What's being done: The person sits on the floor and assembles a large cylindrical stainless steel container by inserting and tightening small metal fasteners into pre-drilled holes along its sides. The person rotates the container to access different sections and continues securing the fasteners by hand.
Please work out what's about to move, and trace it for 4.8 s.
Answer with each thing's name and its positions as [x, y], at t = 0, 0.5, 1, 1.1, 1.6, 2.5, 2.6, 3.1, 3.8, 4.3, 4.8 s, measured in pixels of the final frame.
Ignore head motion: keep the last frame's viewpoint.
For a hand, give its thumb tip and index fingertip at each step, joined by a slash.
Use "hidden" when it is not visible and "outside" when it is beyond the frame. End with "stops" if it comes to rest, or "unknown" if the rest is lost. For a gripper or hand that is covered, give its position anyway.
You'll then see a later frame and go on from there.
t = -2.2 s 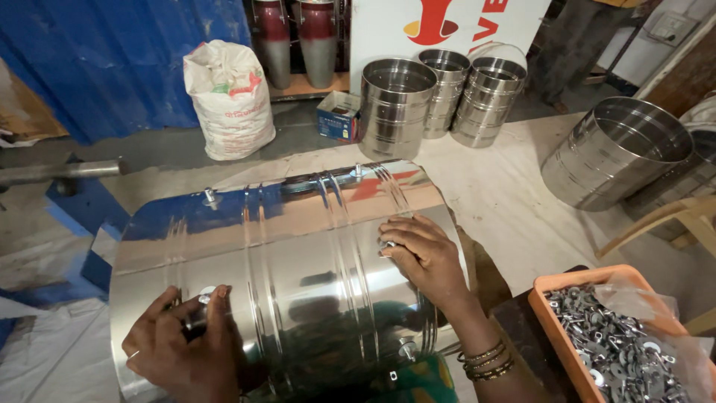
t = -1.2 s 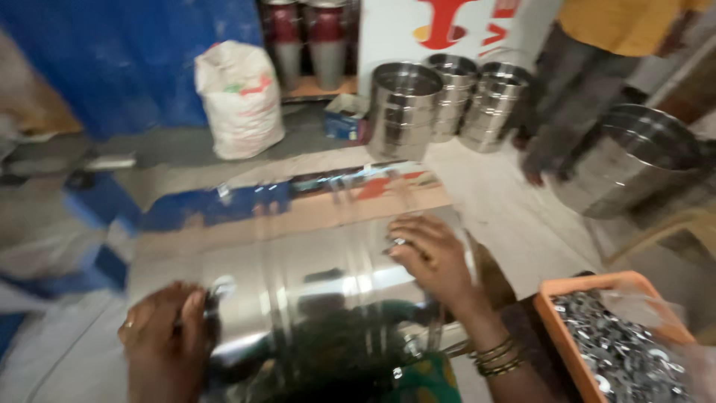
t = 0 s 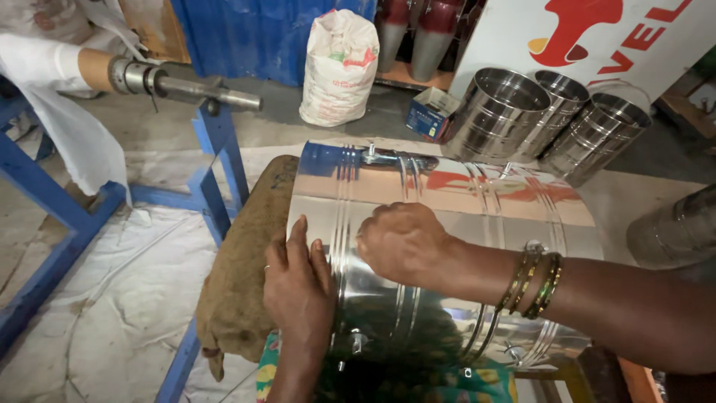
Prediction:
large ribbed stainless steel cylinder with fasteners: [436, 257] [437, 261] [442, 264] [443, 264] [427, 253] [429, 261] [427, 259] [435, 266] [452, 254] [450, 257] [431, 255]
left hand: [318, 244]/[300, 218] [315, 244]/[298, 219] [321, 241]/[305, 217] [321, 236]/[304, 212] [355, 157]/[332, 139] [371, 155]/[361, 152] [370, 154]/[361, 153] [377, 168]/[361, 163] [372, 259]/[361, 250] [379, 241]/[368, 235] [375, 151]/[359, 143]
right hand: [346, 260]/[349, 266] [359, 235]/[386, 248] [433, 192]/[435, 220] [495, 170]/[492, 194] [526, 168]/[520, 163] [498, 172]/[493, 169] [498, 171]/[494, 168] [513, 186]/[509, 179] [536, 268]/[540, 258] [534, 258]/[534, 245] [516, 169]/[506, 162]

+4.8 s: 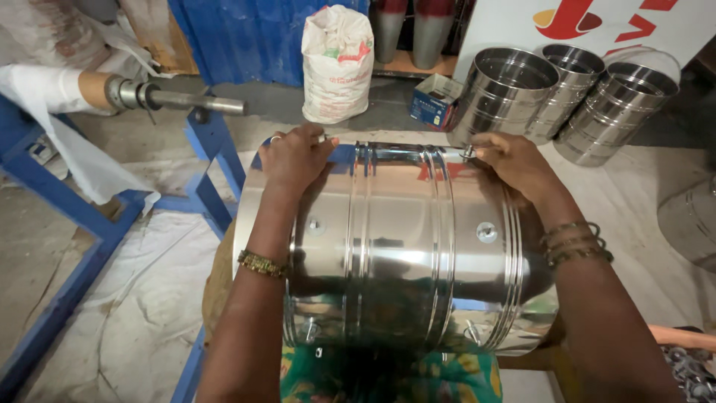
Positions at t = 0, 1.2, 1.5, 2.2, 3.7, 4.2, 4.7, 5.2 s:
large ribbed stainless steel cylinder with fasteners: [397, 246] [392, 261] [392, 251] [394, 250] [402, 255] [399, 251] [404, 253] [395, 247]
left hand: [333, 145]/[318, 139] [319, 192]/[309, 184] [321, 237]/[308, 230] [310, 238]/[300, 230] [301, 245]/[305, 242] [312, 236]/[295, 240] [262, 183]/[247, 196] [285, 254]/[296, 227]
right hand: [481, 152]/[474, 146] [489, 206]/[481, 193] [482, 250]/[483, 233] [485, 245]/[483, 232] [484, 244]/[484, 235] [483, 245]/[485, 237] [484, 243]/[485, 235] [484, 212]/[480, 205]

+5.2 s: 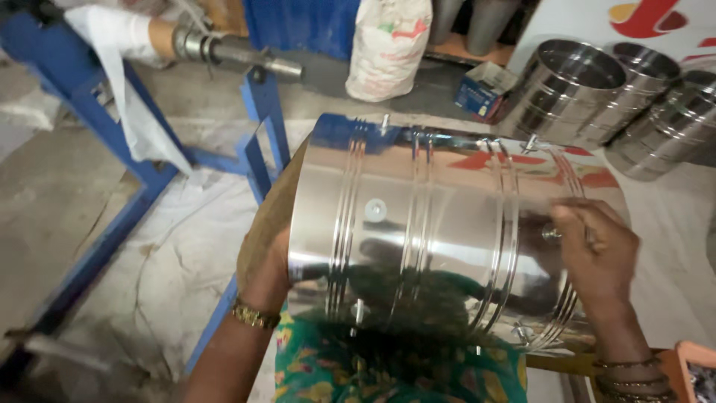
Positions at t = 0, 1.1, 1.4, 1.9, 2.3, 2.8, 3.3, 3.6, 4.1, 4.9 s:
large ribbed stainless steel cylinder with fasteners: [453, 235] [445, 233] stops
left hand: [339, 227]/[350, 201] [334, 231]/[345, 210] stops
right hand: [558, 212]/[553, 204] [390, 223]/[382, 211] [362, 208]/[373, 217] [387, 219]/[380, 211] [359, 219]/[380, 214] [372, 218]/[376, 211] [369, 216]/[379, 226] [368, 229]/[386, 214] [386, 222]/[379, 217] [376, 223]/[379, 216]

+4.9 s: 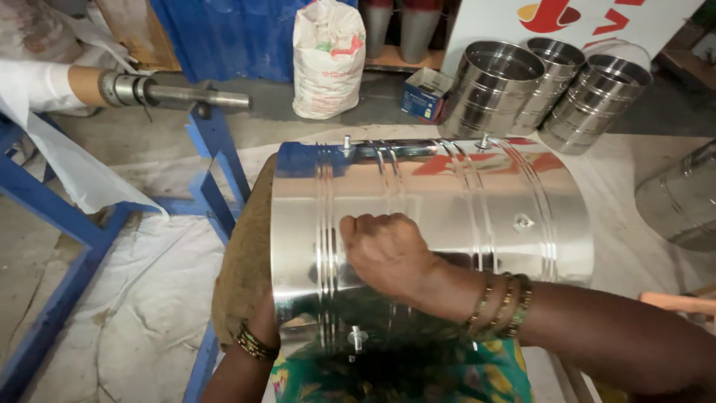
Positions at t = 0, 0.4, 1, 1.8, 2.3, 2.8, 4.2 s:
large ribbed stainless steel cylinder with fasteners: [425, 246] [426, 252] [420, 245] [447, 239] [447, 228] [441, 240] [443, 242]
left hand: [317, 250]/[328, 240] [315, 245]/[325, 235] [295, 222]/[300, 217] [381, 243]/[368, 236] [373, 237]/[369, 222] [352, 204]/[342, 198] [288, 284]/[289, 296]
right hand: [364, 246]/[366, 240] [365, 246]/[367, 237] [421, 241]/[438, 233] [534, 232]/[521, 215] [528, 230]/[525, 223] [543, 199]/[535, 185] [592, 277]/[573, 287]

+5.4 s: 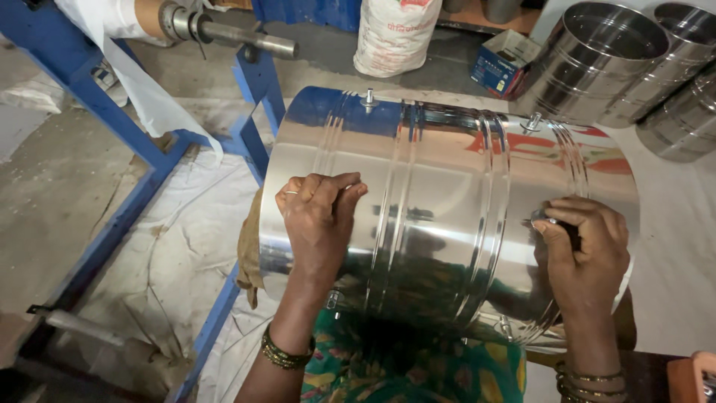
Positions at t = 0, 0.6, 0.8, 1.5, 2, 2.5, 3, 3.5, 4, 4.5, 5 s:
left hand: [365, 186]/[355, 179] [364, 190]/[344, 182] [307, 176]/[297, 168] [319, 196]/[332, 195] [327, 198]/[342, 200] [329, 195]/[345, 198] [331, 197]/[347, 201] [333, 193]/[349, 198] [331, 192]/[348, 198] [324, 193]/[339, 196] [335, 200]/[355, 210]
right hand: [541, 222]/[550, 220] [538, 220]/[549, 217] [540, 214]/[557, 190] [369, 198]/[346, 189] [365, 196]/[344, 185] [338, 177]/[369, 186] [359, 192]/[349, 183] [354, 191]/[365, 192] [337, 179]/[371, 203] [351, 202]/[343, 177] [344, 197]/[354, 184]

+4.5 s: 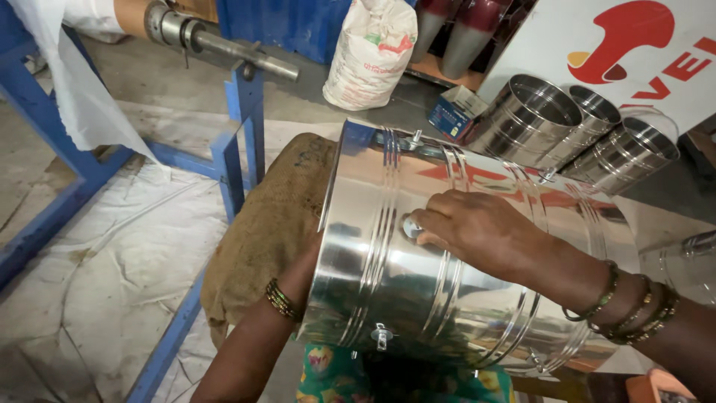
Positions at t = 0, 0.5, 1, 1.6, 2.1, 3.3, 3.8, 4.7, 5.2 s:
large ribbed stainless steel cylinder with fasteners: [468, 249] [466, 250] [462, 247] [467, 250] [465, 255] [467, 260] [472, 264] [486, 267] [479, 256]
left hand: [338, 228]/[351, 232] [348, 235]/[366, 246] [342, 218]/[358, 223] [338, 217]/[351, 220] [344, 230]/[358, 236] [336, 141]/[346, 154] [365, 164]/[350, 167] [289, 276]/[307, 292] [340, 249]/[350, 243]
right hand: [424, 246]/[415, 220] [411, 239]/[423, 227] [400, 223]/[424, 231] [420, 248]/[406, 224] [415, 243]/[412, 221] [543, 188]/[550, 174] [591, 198]/[595, 208] [639, 307]/[634, 297] [469, 243]/[463, 213]

